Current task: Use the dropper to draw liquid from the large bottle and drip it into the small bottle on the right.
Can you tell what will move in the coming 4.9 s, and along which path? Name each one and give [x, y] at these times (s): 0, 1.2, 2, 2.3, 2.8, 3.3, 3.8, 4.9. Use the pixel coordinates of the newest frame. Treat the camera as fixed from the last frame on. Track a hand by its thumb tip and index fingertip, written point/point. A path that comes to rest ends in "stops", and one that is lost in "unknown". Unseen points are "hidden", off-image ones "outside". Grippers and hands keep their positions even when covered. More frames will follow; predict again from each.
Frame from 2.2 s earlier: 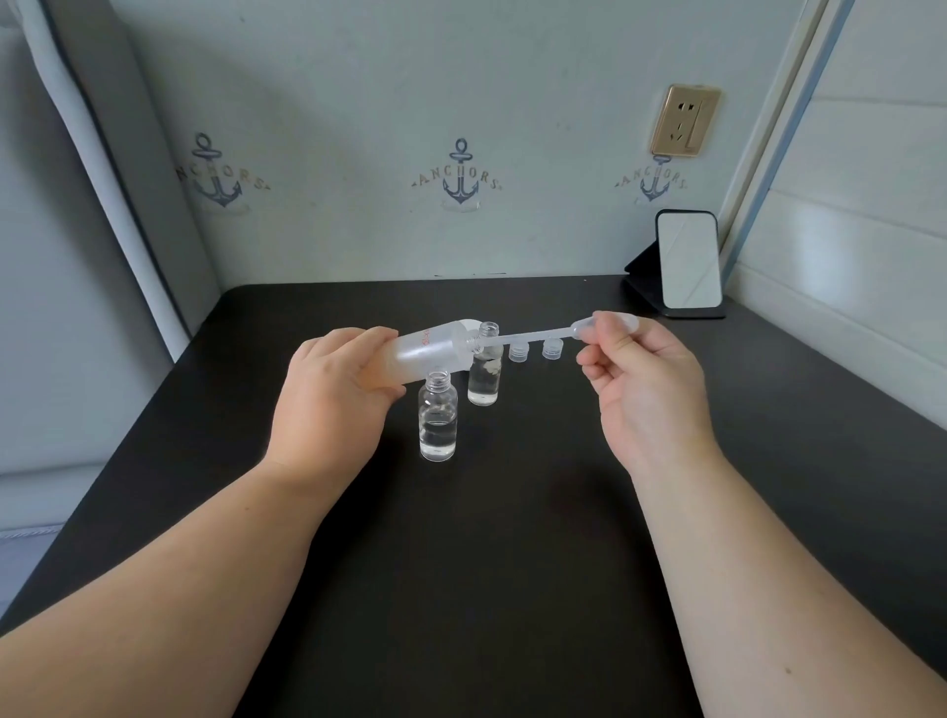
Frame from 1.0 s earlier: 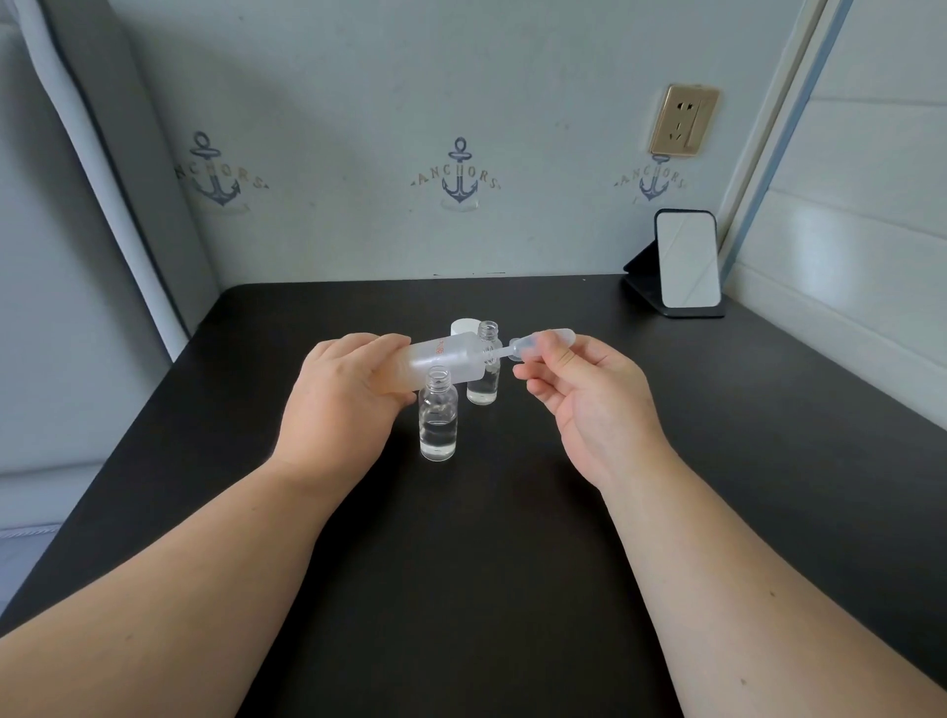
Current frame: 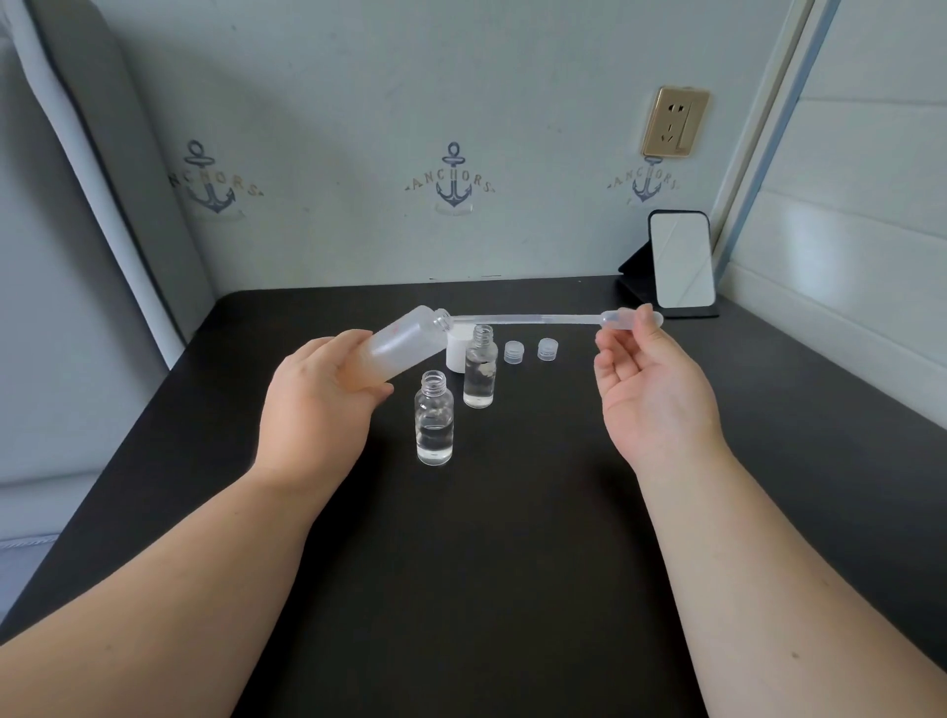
large frosted orange bottle: [385, 354] [369, 342] stops
plastic dropper: [550, 318] [558, 345] [561, 344] [568, 347] [556, 348] [555, 348] [562, 333] [550, 301]
left hand: [380, 384]/[375, 339] [353, 357]/[336, 312] [446, 428]/[429, 415] [439, 434]/[443, 404] [447, 434]/[447, 404] [448, 433]/[446, 405] [447, 429]/[435, 413] [398, 372]/[378, 346]
right hand: [634, 310]/[612, 319] [637, 312]/[628, 325] [639, 313]/[632, 325] [646, 311]/[643, 318] [628, 313]/[626, 316] [625, 317]/[620, 317] [655, 306]/[640, 307] [635, 309]/[619, 314]

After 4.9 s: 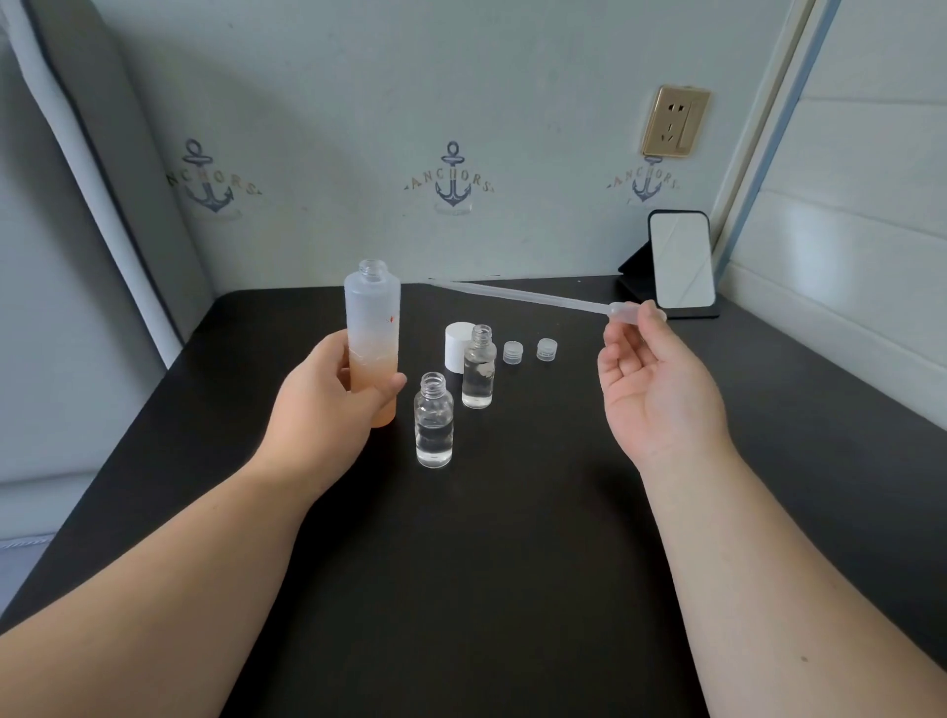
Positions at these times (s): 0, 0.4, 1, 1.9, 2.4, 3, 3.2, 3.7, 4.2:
large frosted orange bottle: [373, 343] [385, 346] [393, 356] [415, 364] [414, 366] [389, 354] [378, 339] [362, 341] [362, 341]
plastic dropper: [549, 301] [548, 300] [553, 320] [478, 352] [481, 352] [552, 317] [560, 308] [559, 340] [557, 340]
left hand: [396, 372]/[376, 346] [397, 377]/[388, 347] [379, 387]/[382, 338] [398, 388]/[400, 344] [398, 390]/[397, 343] [383, 384]/[383, 342] [384, 372]/[374, 350] [398, 363]/[360, 336] [445, 411]/[433, 392]
right hand: [634, 309]/[618, 314] [640, 307]/[624, 310] [621, 309]/[614, 318] [520, 342]/[513, 347] [527, 336]/[517, 344] [633, 308]/[616, 313] [653, 303]/[639, 313] [647, 304]/[638, 318] [642, 306]/[634, 320]

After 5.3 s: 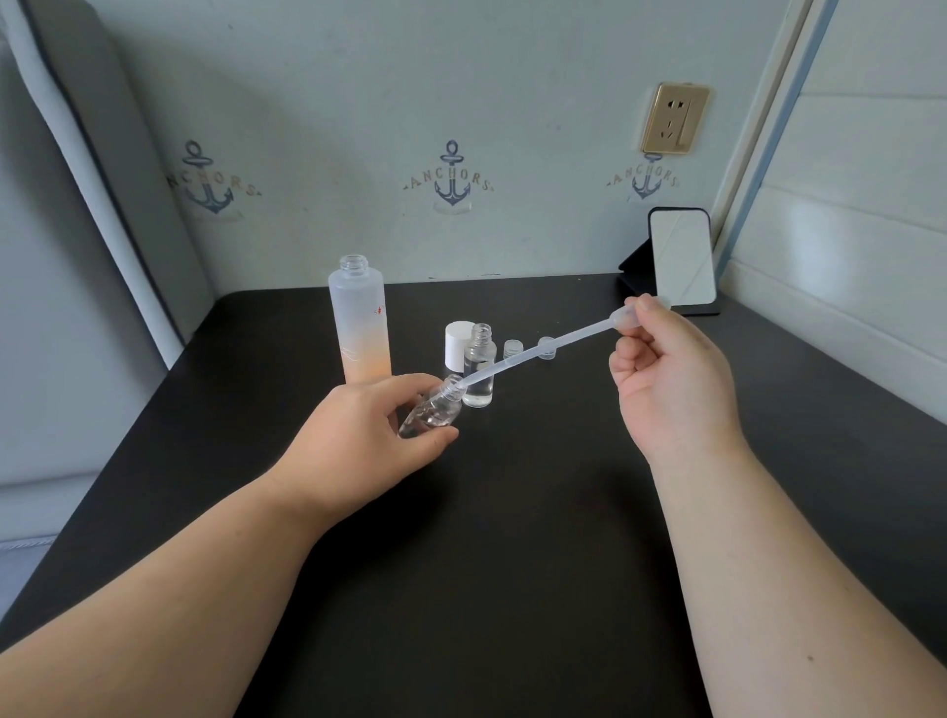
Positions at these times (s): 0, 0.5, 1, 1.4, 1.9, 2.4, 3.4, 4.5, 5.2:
large frosted orange bottle: [361, 340] [361, 340] [361, 340] [361, 340] [363, 341] [382, 342] [410, 364] stops
plastic dropper: [556, 343] [555, 345] [556, 330] [551, 320] [543, 314] [548, 296] [481, 348] stops
left hand: [449, 432]/[449, 401] [450, 433]/[445, 402] [454, 433]/[428, 408] [368, 347]/[382, 361] [391, 360]/[366, 331] [393, 372]/[386, 343] [394, 387]/[398, 336] stops
right hand: [630, 304]/[627, 308] [627, 310]/[626, 312] [653, 301]/[639, 303] [643, 303]/[627, 311] [636, 304]/[621, 310] [648, 299]/[630, 304] [525, 337]/[523, 335] [520, 340]/[515, 336] [527, 333]/[512, 334]

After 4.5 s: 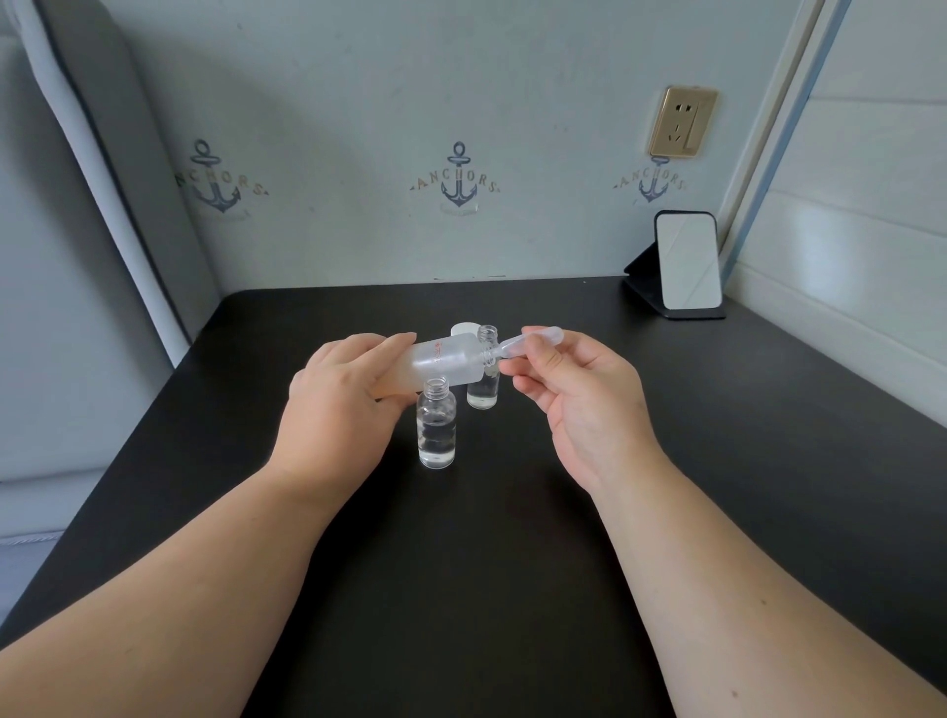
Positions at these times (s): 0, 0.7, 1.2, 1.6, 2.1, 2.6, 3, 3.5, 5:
large frosted orange bottle: [419, 366] [419, 365] [407, 360] [388, 347] [356, 339] stops
plastic dropper: [485, 355] [487, 352] [531, 332] [565, 308] [566, 330] [563, 341] [562, 340] [571, 339] [562, 329]
left hand: [398, 392]/[403, 334] [398, 393]/[402, 334] [393, 388]/[391, 333] [387, 375]/[380, 333] [387, 357]/[350, 326] [379, 385]/[395, 359] [453, 445]/[432, 432] [447, 445]/[447, 419] [461, 450]/[441, 431]
right hand: [527, 343]/[522, 338] [534, 336]/[519, 337] [592, 318]/[583, 321] [653, 304]/[646, 311] [653, 307]/[647, 319] [650, 307]/[640, 316] [654, 302]/[645, 311] [655, 300]/[654, 298] [667, 299]/[651, 300]

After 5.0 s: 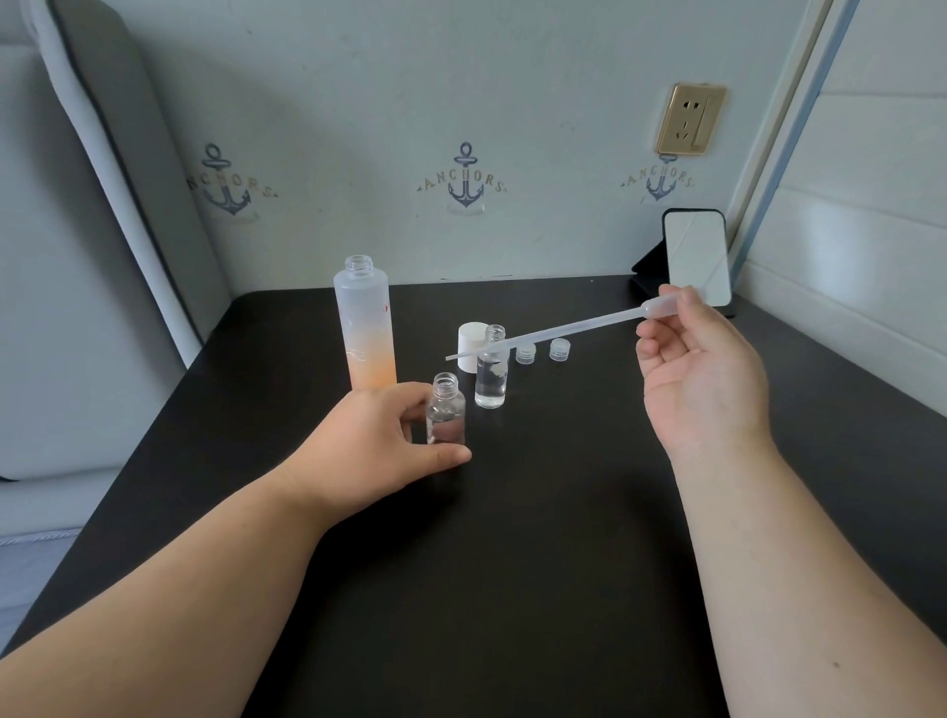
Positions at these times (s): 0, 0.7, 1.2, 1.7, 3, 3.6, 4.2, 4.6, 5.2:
large frosted orange bottle: [367, 340] [368, 341] [394, 343] [408, 358] [419, 364] [393, 346] [363, 336] stops
plastic dropper: [570, 329] [556, 309] [561, 297] [556, 322] [509, 340] [576, 306] [570, 337] stops
left hand: [469, 449]/[450, 430] [394, 358]/[368, 331] [405, 371]/[398, 332] [398, 386]/[397, 331] [411, 390]/[408, 335] [393, 377]/[387, 334] [385, 360]/[360, 333] [390, 357]/[348, 324] [387, 352]/[355, 330]
right hand: [675, 298]/[659, 299] [660, 302]/[642, 306] [663, 297]/[644, 300] [621, 311]/[614, 311] [564, 331]/[557, 327] [674, 300]/[658, 306] [661, 301]/[653, 307] stops

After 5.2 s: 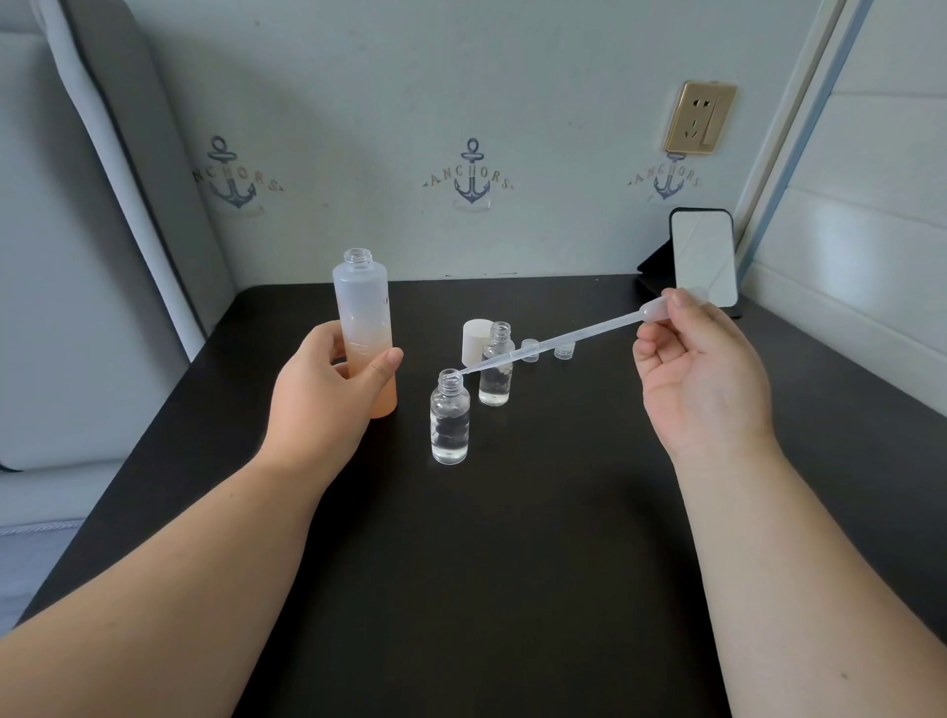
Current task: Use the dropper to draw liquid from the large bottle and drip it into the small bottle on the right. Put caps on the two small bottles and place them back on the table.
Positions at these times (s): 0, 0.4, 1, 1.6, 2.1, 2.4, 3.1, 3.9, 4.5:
plastic dropper: [577, 335] [577, 335] [575, 338] [574, 327] [577, 348] [551, 429] [522, 474] [514, 476] [514, 476]
small clear bottle: [450, 419] [450, 419] [450, 419] [450, 419] [450, 419] [450, 419] [450, 419] [454, 399] [460, 396]
left hand: [391, 348]/[360, 325] [392, 348]/[359, 326] [391, 349]/[358, 323] [390, 349]/[357, 325] [395, 343]/[363, 323] [350, 320]/[327, 309] [419, 368]/[419, 334] [473, 404]/[446, 391] [483, 399]/[454, 386]
right hand: [662, 302]/[662, 305] [661, 301]/[667, 301] [658, 300]/[663, 300] [664, 299]/[664, 302] [660, 311]/[656, 315] [634, 389]/[630, 392] [610, 466]/[604, 458] [579, 371]/[573, 347] [572, 355]/[554, 353]

